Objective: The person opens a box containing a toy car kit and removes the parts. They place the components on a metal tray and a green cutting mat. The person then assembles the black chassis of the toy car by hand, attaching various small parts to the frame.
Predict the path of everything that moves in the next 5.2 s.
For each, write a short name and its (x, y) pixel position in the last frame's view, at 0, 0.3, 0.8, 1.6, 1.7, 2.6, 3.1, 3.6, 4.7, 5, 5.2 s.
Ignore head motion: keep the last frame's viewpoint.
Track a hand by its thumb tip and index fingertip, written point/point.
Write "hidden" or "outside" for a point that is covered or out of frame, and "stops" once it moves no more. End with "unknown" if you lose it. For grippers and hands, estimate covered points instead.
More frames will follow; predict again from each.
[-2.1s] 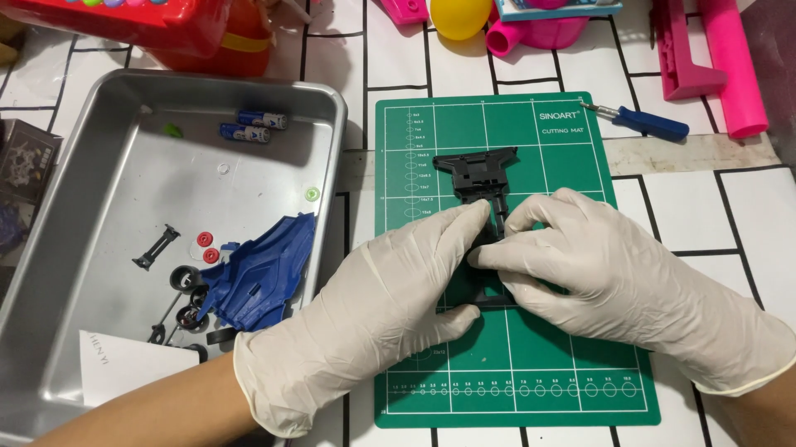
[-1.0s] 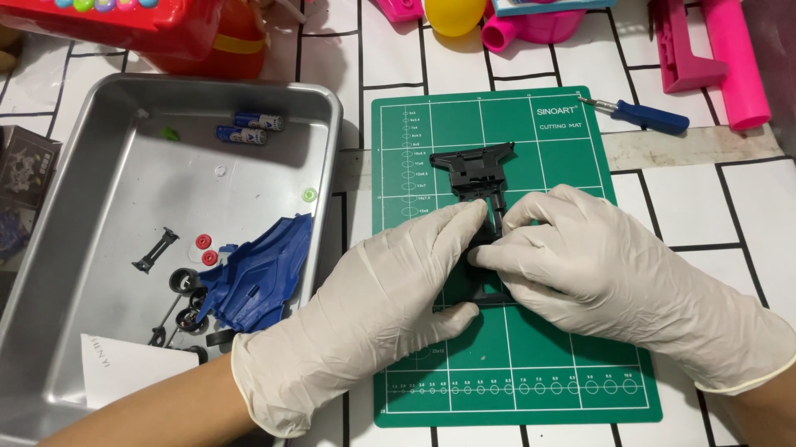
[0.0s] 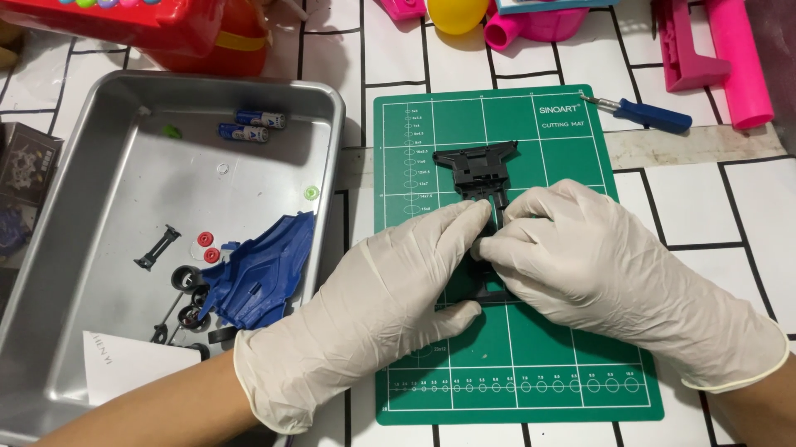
left hand: (469, 306)/(489, 207) (468, 305)/(490, 208) (469, 305)/(494, 213) (471, 307)/(494, 228) (470, 306)/(494, 226) (471, 308)/(487, 235) (471, 308)/(489, 235) (472, 307)/(490, 232) stops
right hand: (498, 244)/(489, 246) (496, 244)/(492, 248) (498, 242)/(502, 252) (491, 242)/(511, 256) (494, 243)/(511, 256) (495, 243)/(512, 259) (494, 244)/(511, 259) (496, 243)/(517, 261) (489, 252)/(511, 263) (498, 248)/(495, 249) (501, 245)/(497, 250)

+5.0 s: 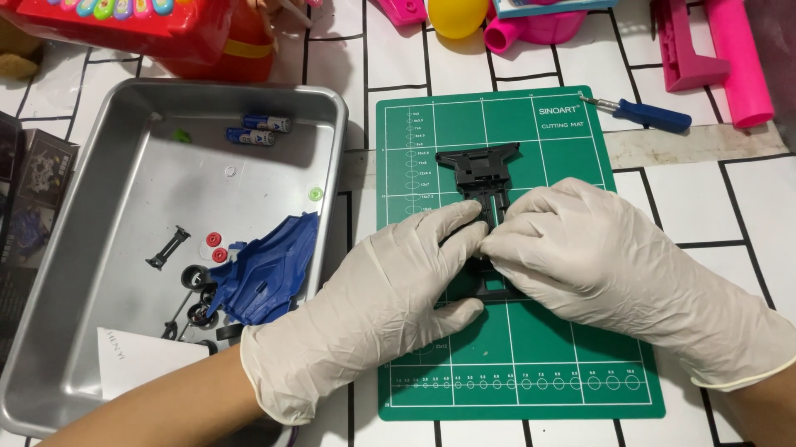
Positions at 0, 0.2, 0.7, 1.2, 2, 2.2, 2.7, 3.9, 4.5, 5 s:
blue toy car body shell: (265, 271) (265, 271) (265, 271) (265, 271) (265, 271) (265, 271) hidden (278, 270) (266, 197) (266, 197)
white paper card: (144, 361) (144, 361) (144, 361) (144, 361) (144, 361) (144, 361) (144, 361) (144, 361) (144, 361) (136, 404)
left hand: (474, 303)/(485, 229) (476, 303)/(485, 226) (476, 303)/(483, 225) (475, 304)/(488, 223) (477, 305)/(487, 226) (475, 309)/(489, 218) (387, 264)/(399, 161) (249, 283)/(255, 231) (220, 207)/(213, 139) (174, 347)/(189, 294)
right hand: (496, 245)/(494, 246) (499, 243)/(496, 247) (496, 250)/(485, 247) (491, 256)/(483, 254) (517, 253)/(481, 251) (549, 221)/(497, 222) (547, 207)/(512, 164) (533, 206)/(506, 159) (530, 212)/(496, 180) (528, 212)/(495, 185)

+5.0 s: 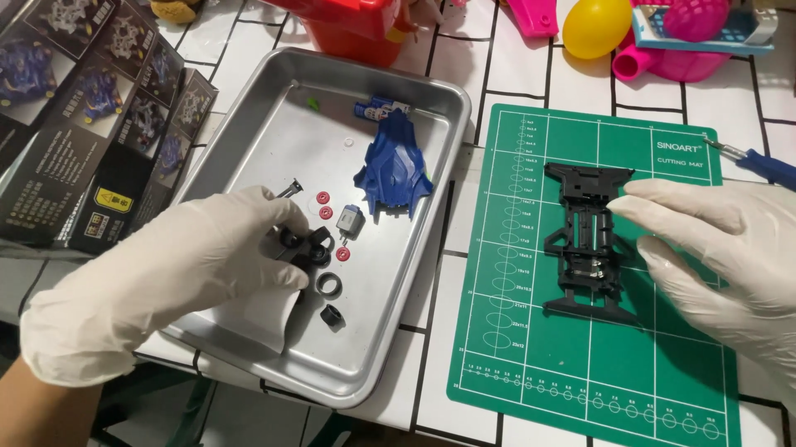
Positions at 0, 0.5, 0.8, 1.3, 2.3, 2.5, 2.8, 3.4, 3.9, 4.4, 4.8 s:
white paper card: (259, 317) (241, 282) (235, 143) (245, 159) stops
black tire ring: hidden hidden hidden hidden hidden (303, 222) (359, 262) (389, 273) (389, 273) (389, 273) hidden
left hand: (293, 277)/(306, 236) (226, 268)/(254, 248) (187, 151)/(221, 87) (269, 259)/(296, 258) (292, 236)/(317, 217) (272, 202)/(305, 163) (274, 228)/(300, 207) (222, 204)/(268, 195) (280, 225)/(283, 228) (438, 230)/(427, 240) (588, 278)/(591, 267)
right hand: (643, 232)/(619, 199) (646, 232)/(619, 201) (646, 233)/(618, 202) (641, 234)/(613, 207) (638, 236)/(611, 211) (638, 235)/(615, 213) (642, 239)/(615, 212) (637, 242)/(609, 218) (635, 244)/(611, 222) (640, 229)/(612, 212) (615, 271)/(613, 245)

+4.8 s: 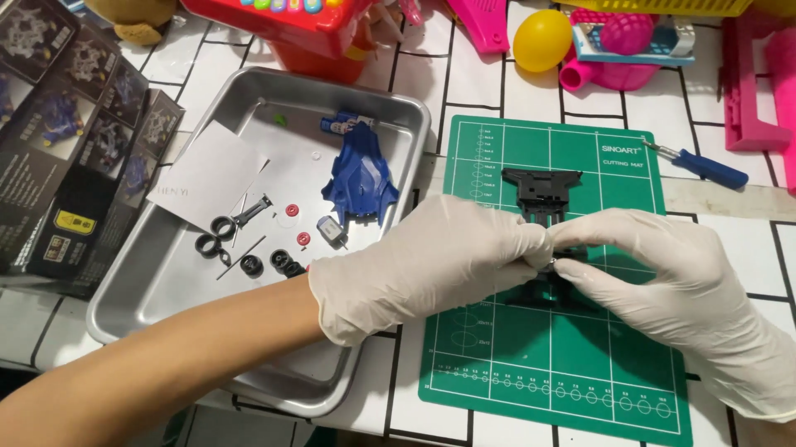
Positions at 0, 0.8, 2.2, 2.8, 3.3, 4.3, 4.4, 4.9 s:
left hand: (534, 274)/(536, 263) (548, 261)/(536, 241) (541, 320)/(571, 202) (540, 321)/(575, 178) stops
right hand: (557, 266)/(553, 241) (556, 266)/(555, 238) (557, 260)/(568, 223) (565, 258)/(566, 225) (552, 253)/(561, 227) (541, 256)/(553, 229) (541, 256)/(553, 226) (539, 256)/(543, 213)

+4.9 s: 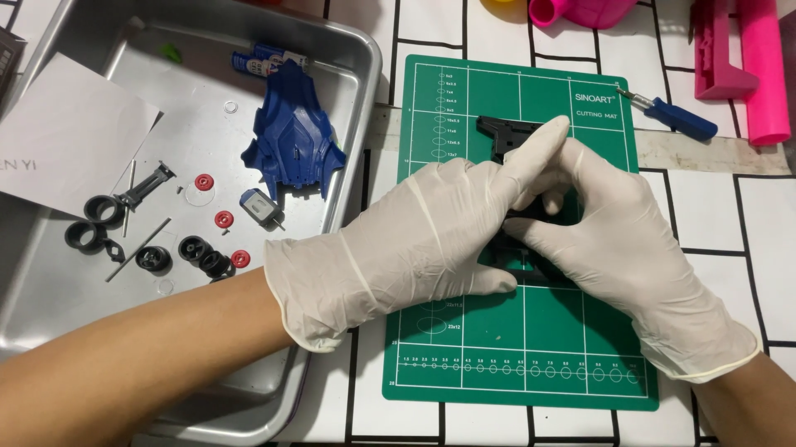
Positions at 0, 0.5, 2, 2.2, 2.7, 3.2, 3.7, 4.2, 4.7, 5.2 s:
left hand: (509, 291)/(559, 124) (511, 288)/(559, 127) (510, 286)/(556, 136) (509, 286)/(557, 137) (509, 285)/(555, 139) (507, 286)/(555, 141) (505, 285)/(556, 143) (506, 285)/(557, 144) (508, 283)/(563, 145) (509, 285)/(558, 152)

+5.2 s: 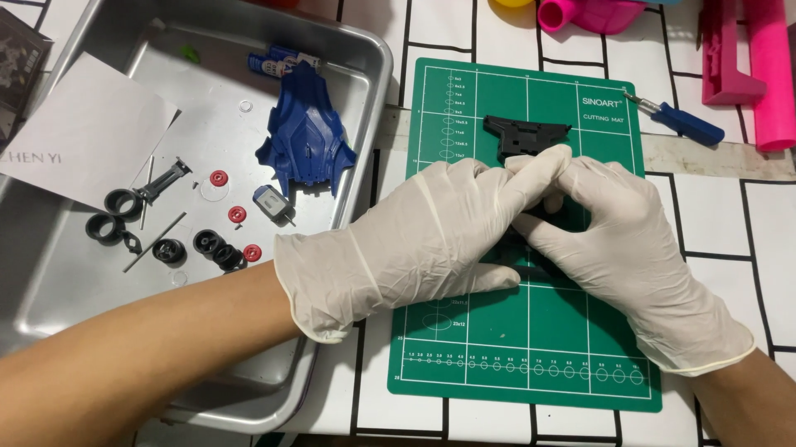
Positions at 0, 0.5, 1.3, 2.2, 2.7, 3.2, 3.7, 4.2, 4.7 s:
left hand: (513, 285)/(564, 154) (511, 281)/(562, 156) (508, 279)/(567, 143) (510, 281)/(555, 132) stops
right hand: (517, 215)/(507, 168) (515, 209)/(507, 164) (529, 207)/(522, 176) (554, 240)/(533, 217) (558, 243)/(540, 216) (561, 240)/(538, 221) (558, 240)/(536, 220) (550, 237)/(528, 221) (545, 229)/(530, 225)

